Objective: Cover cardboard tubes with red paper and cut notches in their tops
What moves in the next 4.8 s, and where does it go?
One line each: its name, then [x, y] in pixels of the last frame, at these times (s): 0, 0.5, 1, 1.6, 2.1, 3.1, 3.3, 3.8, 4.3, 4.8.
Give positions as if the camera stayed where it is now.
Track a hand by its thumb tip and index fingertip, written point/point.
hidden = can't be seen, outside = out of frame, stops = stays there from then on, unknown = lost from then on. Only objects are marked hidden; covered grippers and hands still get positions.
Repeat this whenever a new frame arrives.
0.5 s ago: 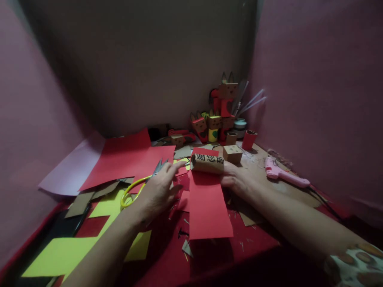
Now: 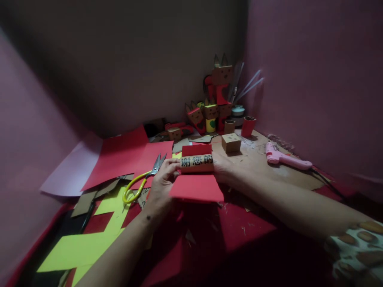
cardboard tube with printed characters: [196, 163] [195, 154] [193, 158] [191, 151] [186, 156] [193, 159] [207, 152] [190, 161] [189, 157] [193, 159]
red paper strip: [196, 185] [176, 151] [176, 152] [175, 155] [181, 141] [194, 171] [190, 162] [189, 176] [191, 171] [194, 175]
left hand: [189, 176]/[191, 170] [180, 167]/[180, 166] [181, 166]/[180, 162] [174, 162]/[179, 164] [181, 170]/[181, 164] [185, 174]/[189, 169] [185, 174]/[192, 173] [193, 181]/[186, 157] [185, 170]/[183, 169] [190, 173]/[192, 169]
right hand: [192, 152]/[188, 152] [197, 157]/[197, 148] [192, 155]/[190, 163] [191, 166]/[189, 161] [197, 153]/[190, 155] [201, 162]/[199, 163] [214, 142]/[220, 146] [184, 169]/[186, 165] [201, 156]/[206, 153] [204, 157]/[195, 159]

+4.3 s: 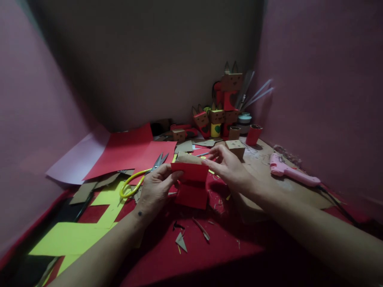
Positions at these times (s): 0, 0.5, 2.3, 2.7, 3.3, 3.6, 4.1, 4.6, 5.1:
cardboard tube with printed characters: [190, 159] [194, 161] hidden [188, 154] [201, 153] [205, 155] [209, 155] stops
red paper strip: [190, 173] [192, 177] hidden [193, 170] [204, 162] [207, 163] [202, 168] stops
pink hot glue gun: [290, 171] [290, 171] [282, 163] [293, 148] [250, 132] [252, 140] [244, 159] stops
left hand: [184, 171]/[183, 170] [189, 175]/[191, 171] unknown
right hand: [202, 159]/[208, 157] [204, 160]/[195, 161] [294, 173]/[283, 159] [294, 163]/[283, 155] [243, 156]/[231, 155] [246, 161]/[229, 151] [242, 181]/[225, 163] [240, 183]/[223, 159] [241, 182]/[224, 156]

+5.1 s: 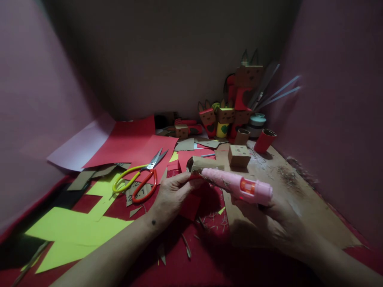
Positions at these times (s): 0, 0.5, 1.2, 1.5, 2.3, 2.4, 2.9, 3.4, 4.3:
cardboard tube with printed characters: [205, 164] [204, 165] [202, 163] [200, 162] [200, 161] [199, 161] [199, 161] [197, 160] [194, 158]
red paper strip: [197, 179] [199, 176] [200, 174] [199, 173] [199, 172] [199, 172] [198, 171] [197, 171] [195, 170]
pink hot glue gun: [241, 186] [247, 184] [252, 182] [253, 180] [253, 179] [253, 179] [257, 178] [257, 178] [289, 178]
left hand: [202, 179]/[206, 174] [200, 179]/[204, 172] [199, 176]/[202, 171] [197, 176]/[200, 170] [196, 174]/[199, 169] [196, 174]/[198, 169] [195, 174]/[196, 169] [193, 173]/[193, 168] [194, 171]/[194, 165]
right hand: [234, 208]/[220, 173] [239, 200]/[221, 173] [244, 195]/[227, 170] [247, 192]/[231, 168] [251, 192]/[236, 166] [250, 191]/[235, 166] [253, 191]/[236, 165] [254, 189]/[235, 166] [303, 192]/[296, 170]

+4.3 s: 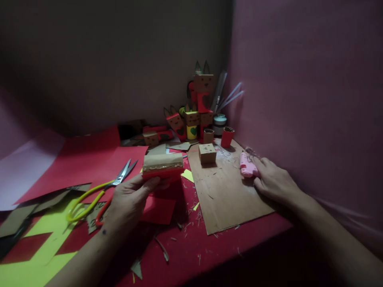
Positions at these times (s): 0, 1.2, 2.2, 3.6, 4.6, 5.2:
cardboard tube with printed characters: [163, 163] [178, 168] [174, 170] [176, 171] [170, 177] [162, 169]
red paper strip: [165, 175] [177, 184] [174, 183] [176, 186] [173, 192] [167, 184]
pink hot glue gun: [248, 165] [255, 176] stops
left hand: [163, 176]/[165, 171] [172, 185]/[175, 179] [171, 183]/[175, 180] [165, 181]/[164, 201] [171, 186]/[171, 177] [161, 183]/[163, 173]
right hand: [258, 174]/[252, 158] [190, 168]/[189, 177] [183, 181]/[178, 172] [184, 184]/[181, 173] [172, 187]/[164, 173] [174, 178]/[170, 171]

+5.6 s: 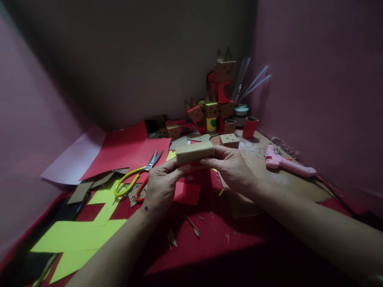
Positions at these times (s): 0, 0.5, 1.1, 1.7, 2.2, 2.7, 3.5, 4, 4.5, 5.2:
cardboard tube with printed characters: [195, 152] [196, 156] [199, 154] [197, 157] [196, 158] [197, 149] [195, 147] [194, 155] [194, 158] [195, 162]
red paper strip: [195, 166] [200, 171] [199, 167] [201, 170] [199, 172] [199, 163] [195, 159] [195, 160] [195, 163] [197, 167]
left hand: [194, 164]/[194, 157] [188, 157]/[195, 157] [198, 169]/[196, 158] [200, 169]/[196, 167] [199, 168]/[198, 159] [190, 163]/[192, 164] [190, 165]/[191, 163] [194, 165]/[193, 158] [195, 166]/[193, 159] [195, 168]/[196, 164]
right hand: [201, 161]/[198, 152] [201, 166]/[197, 159] [203, 160]/[199, 153] [199, 166]/[199, 160] [198, 167]/[196, 164] [207, 154]/[207, 150] [205, 156]/[199, 154] [204, 158]/[198, 157] [202, 164]/[200, 161] [203, 166]/[201, 165]

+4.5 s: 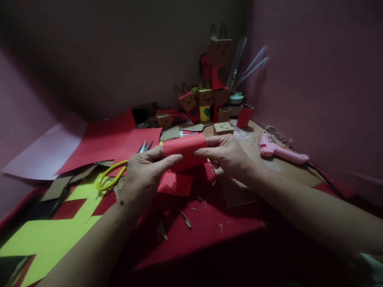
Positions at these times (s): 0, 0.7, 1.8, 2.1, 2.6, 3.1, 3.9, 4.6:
cardboard tube with printed characters: [184, 145] [186, 150] [184, 148] [183, 148] [188, 149] [185, 156] [194, 150] [192, 158]
red paper strip: [186, 151] [187, 156] [188, 163] [186, 160] [192, 163] [188, 165] [200, 154] [195, 163]
left hand: [185, 154]/[184, 148] [186, 157]/[187, 152] [186, 157]/[187, 150] [182, 156]/[183, 153] [189, 161]/[187, 159] [184, 159]/[183, 159] [182, 157]/[178, 133] [189, 159]/[188, 152]
right hand: [193, 152]/[190, 149] [194, 154]/[191, 153] [195, 156]/[192, 155] [194, 166]/[195, 163] [196, 154]/[203, 157] [195, 165]/[197, 167] [206, 150]/[218, 151] [201, 154]/[212, 153]

